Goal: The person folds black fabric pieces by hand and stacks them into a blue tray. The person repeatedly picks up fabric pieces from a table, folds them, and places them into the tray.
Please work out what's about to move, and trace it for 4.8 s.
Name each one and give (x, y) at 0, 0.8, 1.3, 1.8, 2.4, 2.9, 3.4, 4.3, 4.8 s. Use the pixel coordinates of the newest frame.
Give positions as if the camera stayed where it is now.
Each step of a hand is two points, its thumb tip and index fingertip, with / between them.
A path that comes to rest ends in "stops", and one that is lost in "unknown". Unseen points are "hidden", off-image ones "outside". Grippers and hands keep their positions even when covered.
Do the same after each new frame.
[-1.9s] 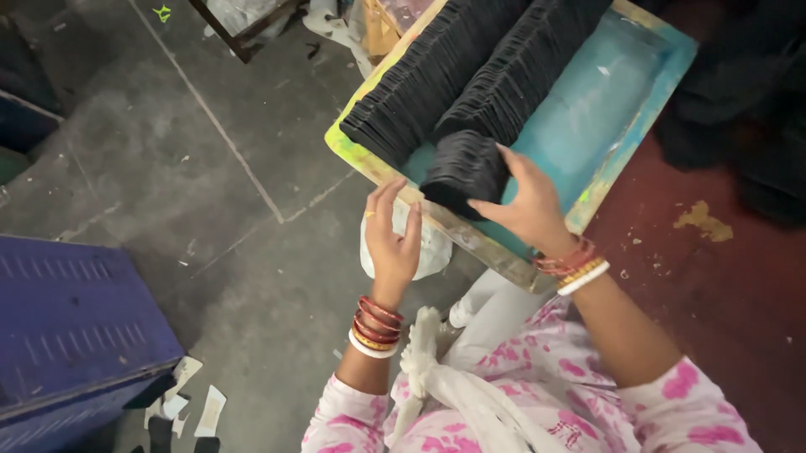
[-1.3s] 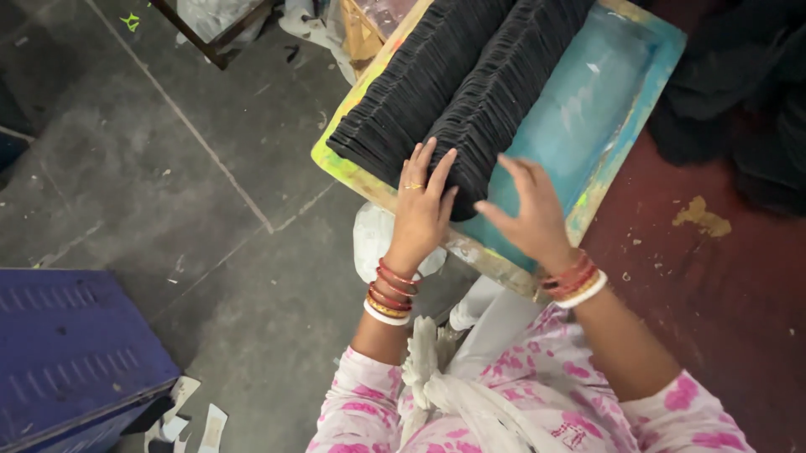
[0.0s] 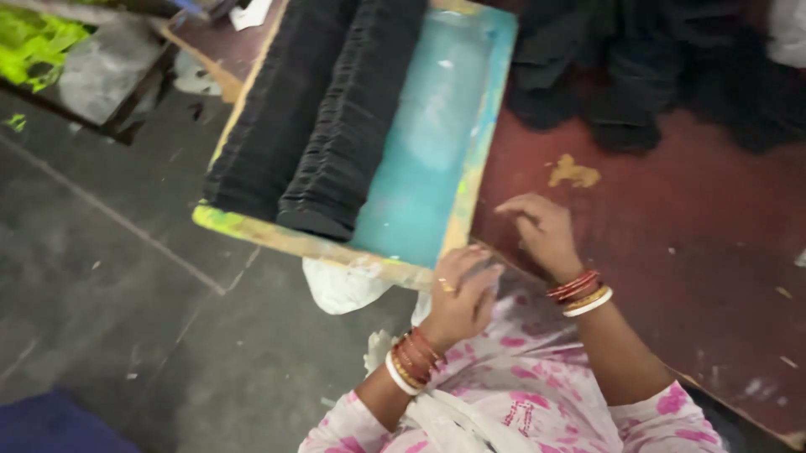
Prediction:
bunch of black fabric pieces: hidden (630, 61) (684, 85) (587, 242) (566, 247) (551, 249) (554, 244) (529, 225) (548, 234)
pile of black fabric pieces: hidden hidden hidden hidden hidden (599, 267) (622, 279) (622, 279) (624, 262)
left hand: (489, 282)/(499, 267) (547, 235)/(553, 211) (549, 239)/(553, 219) (538, 233)/(533, 205) (540, 248)/(537, 219) (530, 259)/(541, 234) (529, 260)/(537, 232) (513, 244)/(516, 222) (532, 256)/(537, 227)
right hand: (517, 218)/(501, 209) (607, 89)/(633, 41) (676, 111)/(702, 76) (619, 256)/(603, 228) (583, 298)/(603, 268) (612, 290)/(607, 269) (633, 282)/(662, 261) (714, 277)/(717, 258) (623, 282)/(628, 268)

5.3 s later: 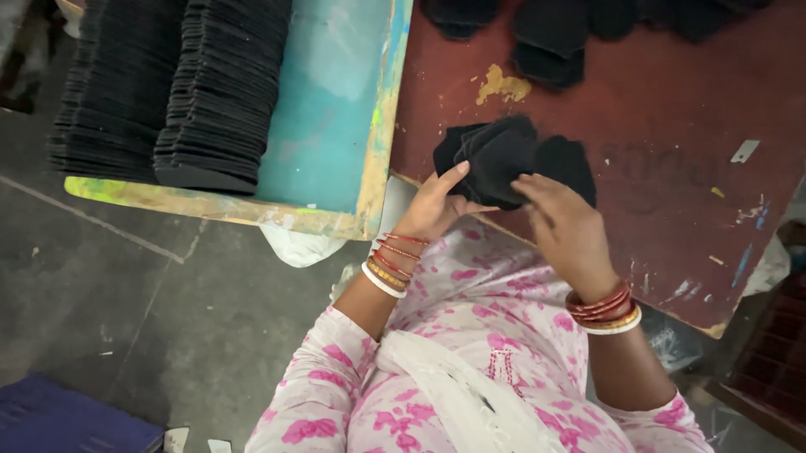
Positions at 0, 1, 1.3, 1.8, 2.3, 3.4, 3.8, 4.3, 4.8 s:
bunch of black fabric pieces: (486, 161) (481, 158) (478, 163) (483, 154) (477, 154) (475, 163) (478, 162) (479, 155) (496, 174)
left hand: (464, 163)/(486, 146) (469, 174)/(477, 152) (470, 176)/(480, 155) (465, 173)/(476, 153) (475, 183)/(481, 157) (479, 190)/(481, 158) (483, 202)/(483, 163) (475, 184)/(470, 154) (480, 174)/(485, 180)
right hand: (531, 209)/(520, 182) (500, 208)/(502, 177) (542, 188)/(537, 160) (568, 203)/(570, 183) (497, 194)/(497, 161) (521, 152)/(528, 139) (519, 155)/(529, 150) (600, 201)/(585, 184) (522, 187)/(529, 141)

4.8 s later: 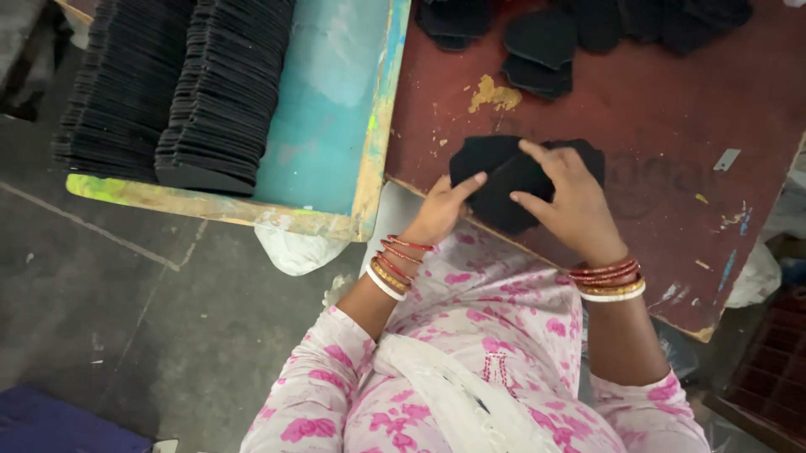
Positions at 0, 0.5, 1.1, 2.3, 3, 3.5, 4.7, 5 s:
bunch of black fabric pieces: (495, 180) (481, 159) (478, 166) (473, 160) (463, 156) (463, 157) hidden hidden
pile of black fabric pieces: (581, 164) (581, 164) (581, 164) (556, 179) (563, 178) stops
left hand: (479, 181)/(483, 187) (467, 176)/(482, 159) (460, 205)/(475, 172) (464, 186)/(478, 159) (463, 178)/(480, 156) (462, 184)/(481, 162) (473, 180)/(477, 167) (468, 186)/(471, 170)
right hand: (520, 192)/(527, 148) (506, 185)/(530, 161) (494, 210)/(491, 188) (591, 213)/(575, 182) (647, 179)/(657, 174) (581, 208)/(576, 192) (557, 121)/(588, 80) (527, 96)/(536, 45)

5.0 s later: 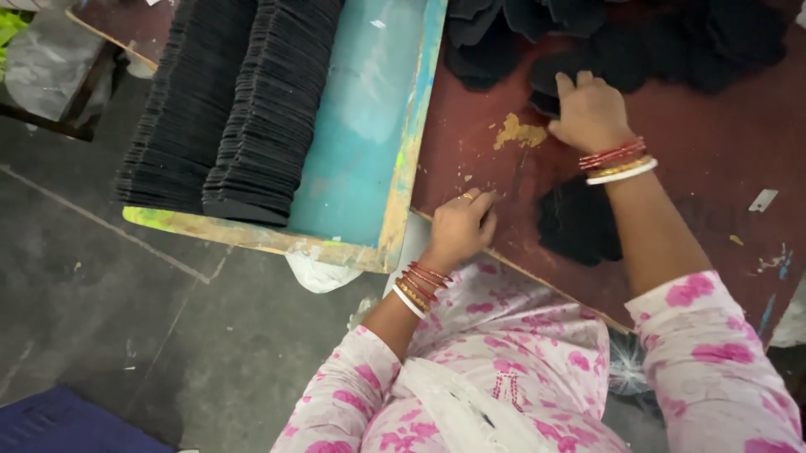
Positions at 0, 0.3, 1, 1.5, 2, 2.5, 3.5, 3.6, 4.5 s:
small bunch of black fabric pieces: (557, 83) (541, 108) (505, 194) (504, 197) (506, 197) (511, 193) (511, 207) (516, 207) (516, 202)
left hand: (493, 212)/(496, 197) (495, 196)/(496, 184) (463, 195)/(497, 184) (484, 207)/(502, 189) (478, 204)/(504, 187) (489, 217)/(494, 179) (479, 203)/(498, 186) (484, 208)/(500, 192) (483, 221)/(500, 206)
right hand: (553, 124)/(562, 75) (558, 132)/(545, 99) (485, 227)/(508, 195) (524, 225)/(518, 196) (595, 251)/(587, 213) (529, 222)/(527, 193) (554, 214)/(560, 189) (561, 210)/(571, 189) (620, 211)/(653, 185)

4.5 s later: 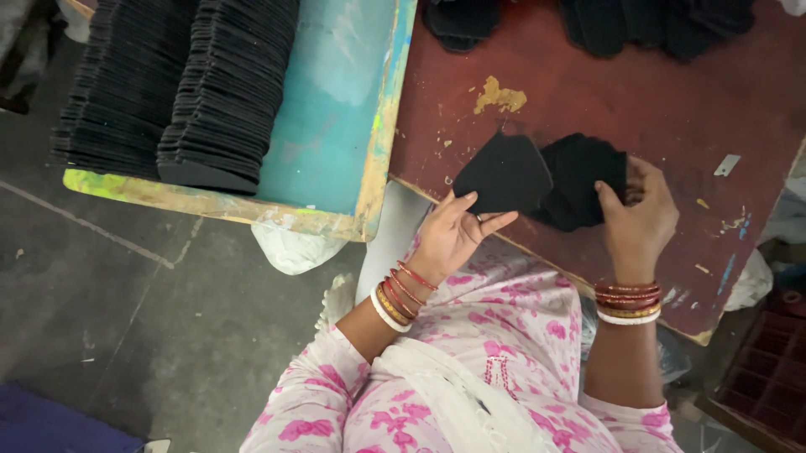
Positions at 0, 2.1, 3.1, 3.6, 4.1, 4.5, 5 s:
pile of black fabric pieces: (581, 181) (546, 165) (536, 176) (529, 181) (534, 185) (512, 194) (453, 160)
left hand: (469, 195)/(486, 180) (549, 177)/(561, 114) (535, 204)/(542, 132) (528, 204)/(529, 121) (532, 211)/(529, 131) (506, 210)/(507, 154) (231, 202)/(217, 193)

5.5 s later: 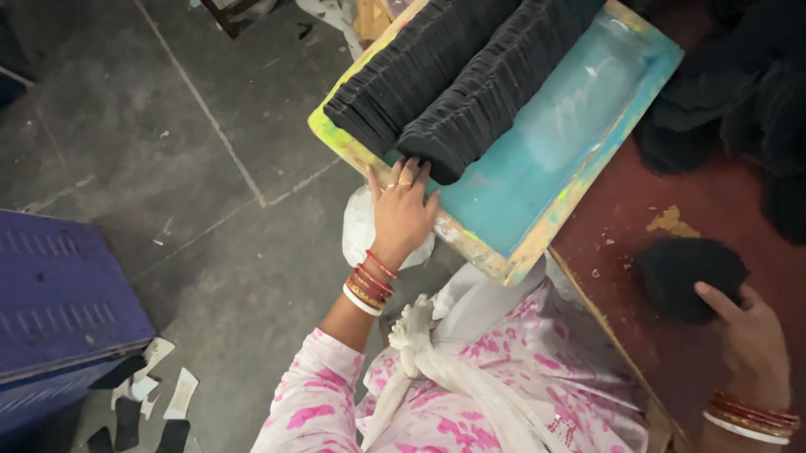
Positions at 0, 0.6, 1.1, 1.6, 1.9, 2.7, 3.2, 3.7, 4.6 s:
pile of black fabric pieces: (690, 278) (445, 162) (449, 158) (442, 155) (439, 156) stops
thin stack of black fabric pieces: hidden hidden hidden (428, 188) (390, 241) (422, 213) (424, 219) (468, 249) (652, 261)
left hand: (436, 193)/(425, 164) (412, 193)/(410, 171) (427, 184)/(432, 141) (405, 197)/(415, 174) (368, 254)/(380, 227) (405, 208)/(410, 191) (408, 221)/(411, 200) (451, 263)/(456, 228) (400, 185)/(390, 172)
right hand: (705, 288)/(709, 281) (453, 177)/(471, 137) (444, 183)/(466, 133) (453, 171)/(464, 140) (448, 173)/(467, 140) (439, 172)/(461, 143) (448, 169)/(466, 130) (471, 271)/(476, 217) (512, 113)/(536, 102)

